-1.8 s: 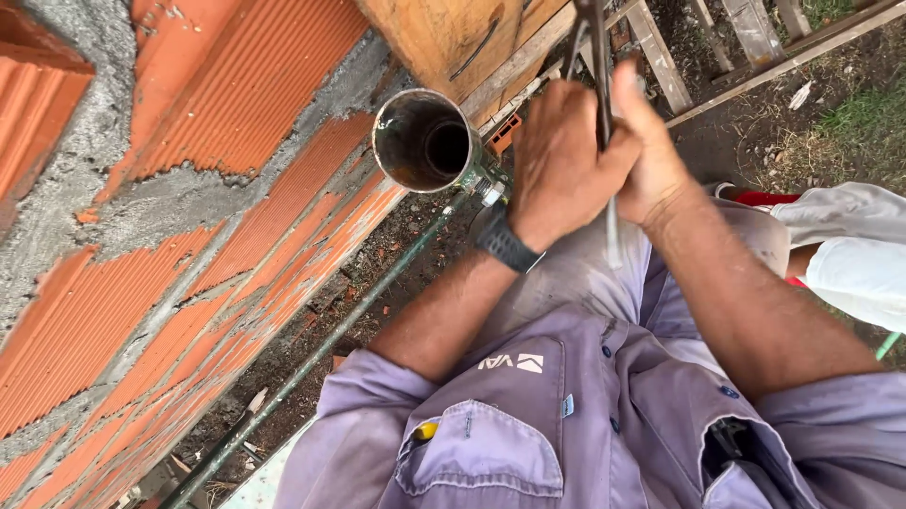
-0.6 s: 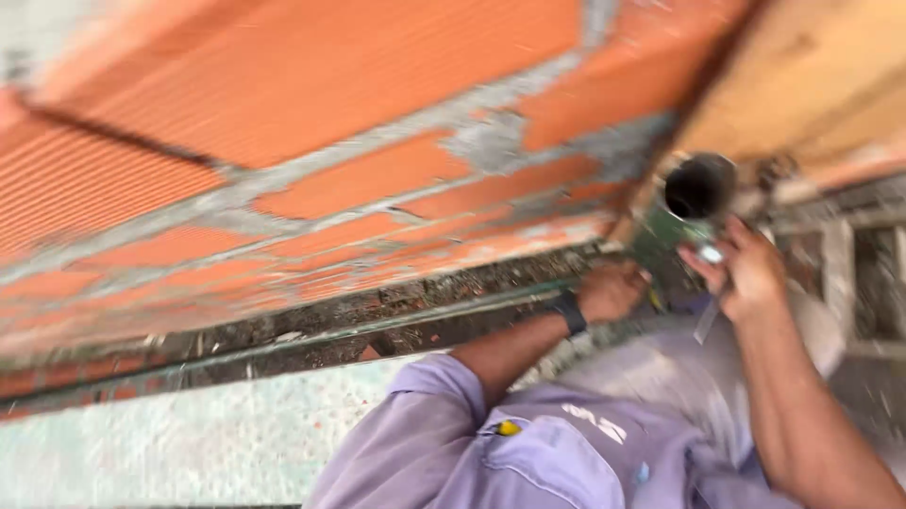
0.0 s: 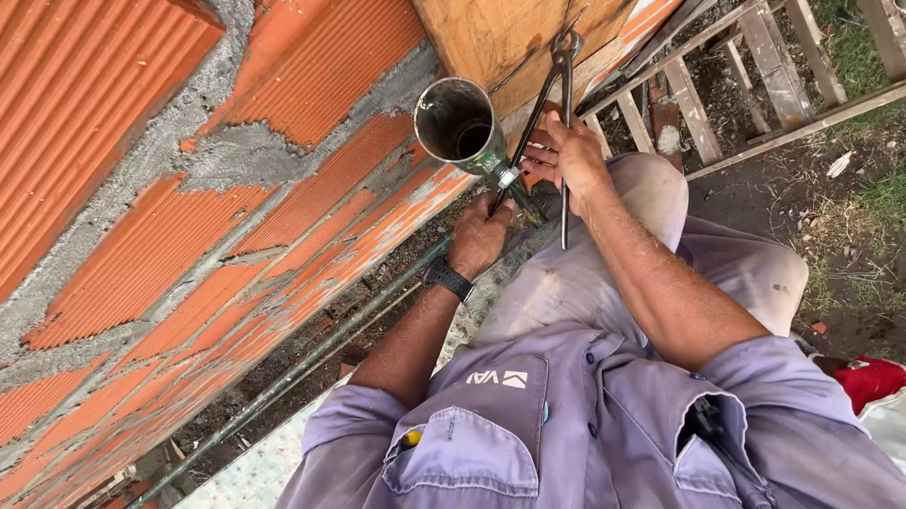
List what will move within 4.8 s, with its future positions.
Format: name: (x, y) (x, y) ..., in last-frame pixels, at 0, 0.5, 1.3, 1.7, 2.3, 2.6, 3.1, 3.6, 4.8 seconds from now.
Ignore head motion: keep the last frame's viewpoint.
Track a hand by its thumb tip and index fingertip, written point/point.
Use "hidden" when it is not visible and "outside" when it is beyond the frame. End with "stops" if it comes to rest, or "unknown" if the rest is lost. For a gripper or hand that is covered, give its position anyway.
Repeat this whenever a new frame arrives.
long-handled steel pincers: (556, 127) (548, 127) (564, 125) (579, 111) (607, 124) (622, 107) (638, 116) (639, 114) (613, 116)
left hand: (515, 198)/(503, 193) (516, 192)/(515, 206) (589, 215)/(579, 209) (624, 197)/(584, 217) (652, 178)/(658, 192) (663, 125)/(707, 169) (686, 128)/(728, 150) (698, 128)/(701, 118) (622, 77)/(634, 113)
right hand: (549, 112)/(550, 112) (540, 110)/(535, 108) (546, 111)/(544, 133) (557, 109)/(557, 130) (574, 113)/(578, 131) (586, 111)/(595, 128) (594, 105)/(604, 129) (737, 150)/(688, 182) (616, 193)/(621, 202)

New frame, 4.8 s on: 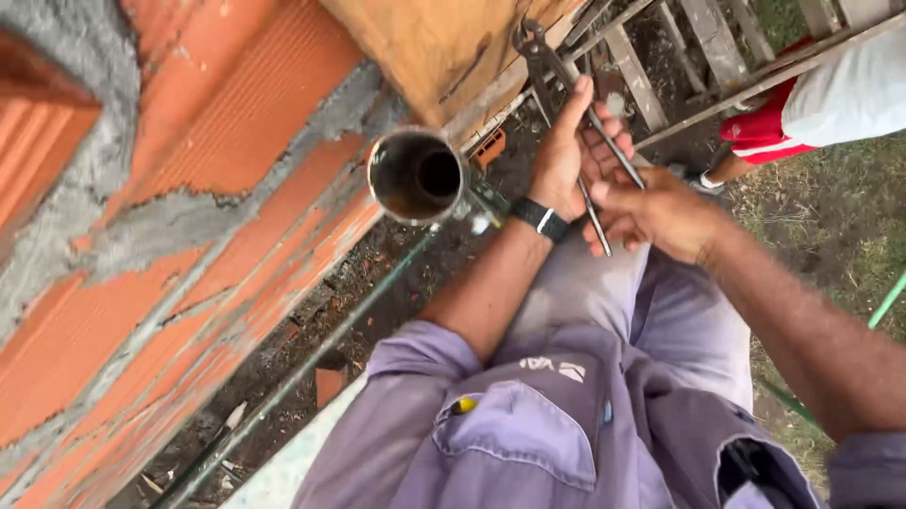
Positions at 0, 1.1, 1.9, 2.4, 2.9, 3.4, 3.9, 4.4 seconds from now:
long-handled steel pincers: (575, 120) (609, 153) (598, 150) (615, 161) (611, 126) (597, 102) (622, 82) (671, 70)
left hand: (581, 79)/(596, 115) (505, 110)/(472, 64) (521, 57)/(528, 47) (572, 91)/(534, 39) (567, 86)/(585, 86) (563, 77)/(579, 69) (576, 60)/(592, 51) (588, 21)/(622, 15)
right hand: (585, 200)/(591, 208) (635, 247)/(615, 236) (622, 241)/(608, 236) (643, 245)/(630, 235) (654, 212)/(630, 202) (686, 124)/(674, 143) (678, 150)/(720, 65) (712, 103)/(735, 38)

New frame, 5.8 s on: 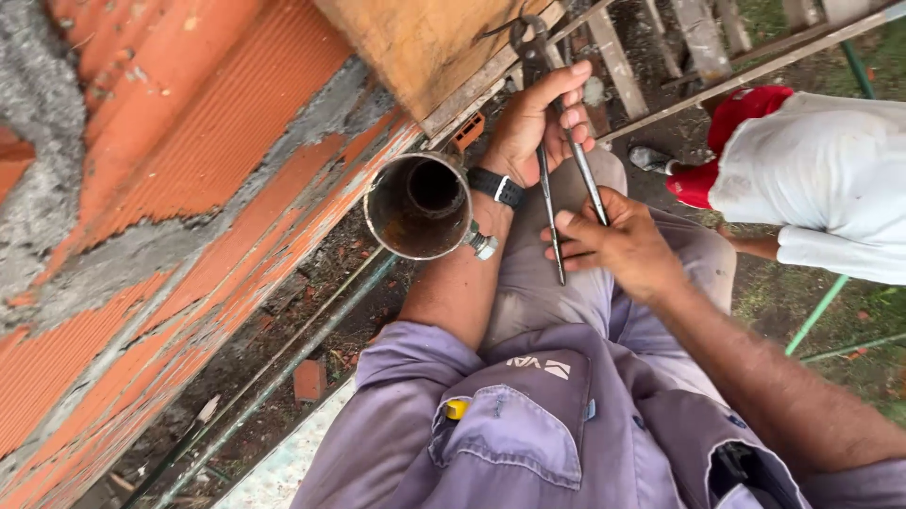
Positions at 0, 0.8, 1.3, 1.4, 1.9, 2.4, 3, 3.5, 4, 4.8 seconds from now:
long-handled steel pincers: (558, 139) (615, 159) (601, 161) (602, 161) (620, 114) (590, 112) (579, 108) (589, 113) (569, 111) (592, 115)
left hand: (589, 67)/(572, 100) (513, 14)/(560, 7) (527, 10)/(551, 33) (528, 9)/(553, 31) (622, 88)/(630, 83) (610, 133)/(620, 64) (600, 135)/(634, 81) (609, 140)/(636, 90) (581, 137)/(604, 89) (607, 90)/(617, 84)
right hand: (561, 223)/(582, 219) (649, 230)/(644, 241) (627, 248)/(632, 256) (628, 248)/(631, 257) (639, 203)/(686, 222) (590, 209)/(605, 175) (606, 166)/(645, 138) (645, 140)/(640, 135) (652, 117)/(659, 139) (631, 130)/(621, 147)

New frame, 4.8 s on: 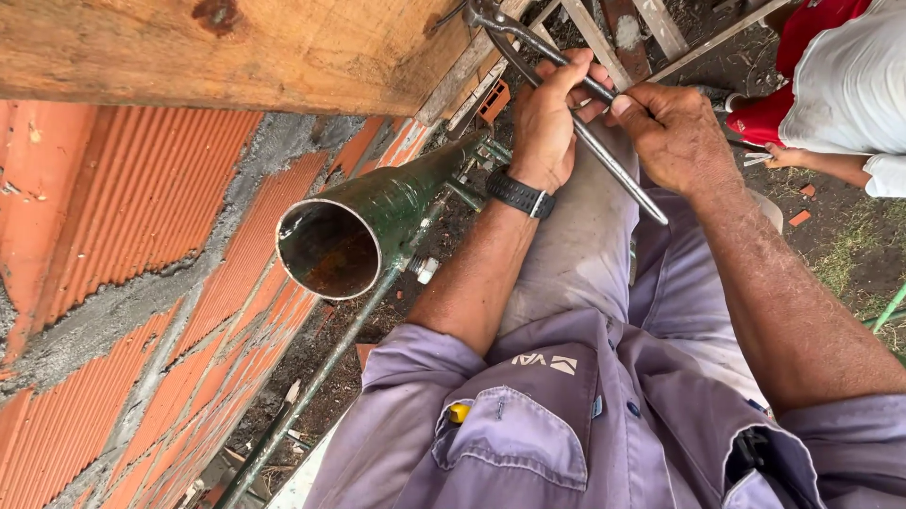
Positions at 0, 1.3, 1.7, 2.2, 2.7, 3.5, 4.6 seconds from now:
long-handled steel pincers: (569, 93) (596, 54) (598, 60) (583, 73) (575, 74) (563, 101) (570, 93)
left hand: (581, 64)/(593, 55) outside/(617, 27) (616, 21)/(612, 43) (615, 59)/(616, 53) (598, 87)/(600, 44) (590, 91)/(573, 89) (581, 90)/(587, 58)
right hand: (615, 103)/(608, 124) (689, 105)/(709, 90) (660, 108)/(684, 147) (649, 136)/(674, 118) (604, 180)/(639, 103) (491, 1)/(537, 12) (491, 1)/(525, 16)

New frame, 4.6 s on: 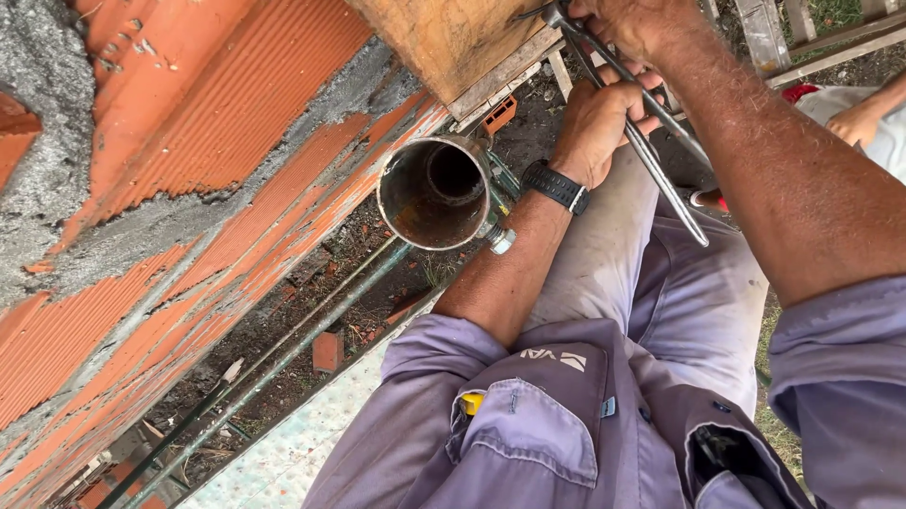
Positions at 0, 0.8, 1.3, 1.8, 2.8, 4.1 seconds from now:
long-handled steel pincers: (627, 110) (621, 118) (621, 130) (627, 124) (625, 90) (634, 94)
left hand: (641, 109)/(652, 81) (628, 119)/(637, 104) (629, 125)/(652, 102) (640, 89)/(643, 104) (642, 67)/(650, 90) (664, 61)/(664, 66)
right hand: (570, 7)/(602, 28) (581, 7)/(574, 22) unknown

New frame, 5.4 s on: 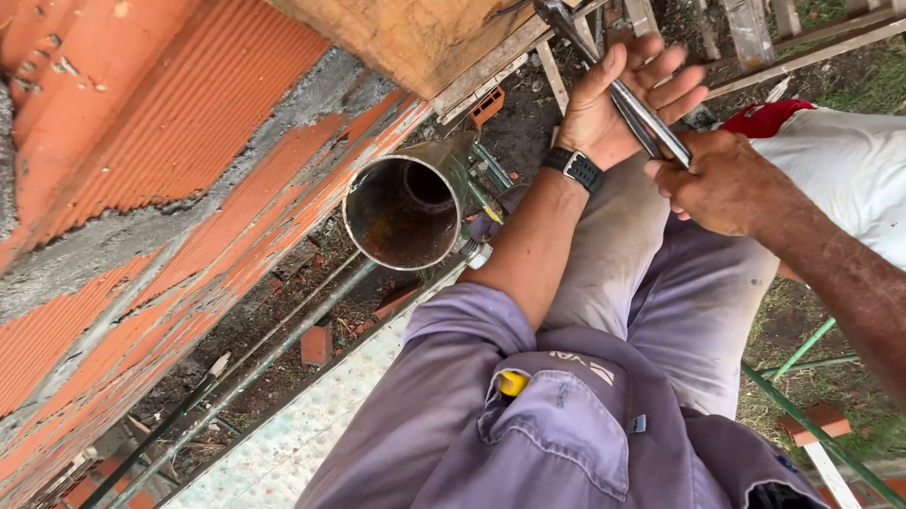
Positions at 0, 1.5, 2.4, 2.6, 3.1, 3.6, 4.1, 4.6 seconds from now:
long-handled steel pincers: (614, 85) (596, 110) (594, 113) (600, 98) (598, 101) (598, 84) (603, 87) (612, 106)
left hand: (616, 54)/(649, 55) (621, 37)/(603, 77) (618, 49)/(602, 90) (622, 39)/(619, 74) (621, 24)/(623, 87) (581, 30)/(627, 57) (628, 46)/(612, 62) (629, 26)/(617, 67)
right hand: (645, 172)/(663, 189) (626, 175)/(610, 198) (634, 235)/(649, 182) (648, 229)/(641, 166) (655, 181)/(658, 155) (639, 167)/(656, 147) (632, 177)/(654, 185) (633, 176)/(631, 197)

